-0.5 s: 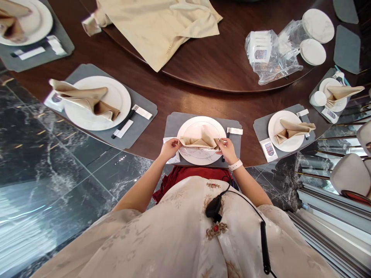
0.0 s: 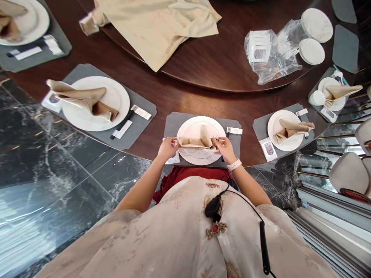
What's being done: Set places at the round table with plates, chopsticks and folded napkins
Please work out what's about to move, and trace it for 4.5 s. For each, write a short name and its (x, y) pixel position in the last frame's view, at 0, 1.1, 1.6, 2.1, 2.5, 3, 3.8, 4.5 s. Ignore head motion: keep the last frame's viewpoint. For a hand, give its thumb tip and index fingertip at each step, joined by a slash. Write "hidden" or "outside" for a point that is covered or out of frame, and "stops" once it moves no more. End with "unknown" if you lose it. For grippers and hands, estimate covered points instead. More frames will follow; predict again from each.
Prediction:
folded beige cloth napkin: (201, 140) (204, 141) (206, 141) (199, 139) (199, 140) (200, 141) (193, 135) (199, 131)
left hand: (178, 144)/(177, 141) (201, 147)/(200, 146) (204, 147)/(202, 146) (182, 152)/(180, 137) (181, 146)/(181, 139) (183, 146)/(182, 134) (178, 138)/(173, 131) (196, 119)/(193, 116)
right hand: (213, 140)/(217, 138) (209, 143)/(211, 139) (219, 139)/(220, 136) (205, 146)/(206, 137) (207, 147)/(208, 147) (208, 147)/(211, 142) (212, 146)/(215, 147) (204, 123)/(201, 117)

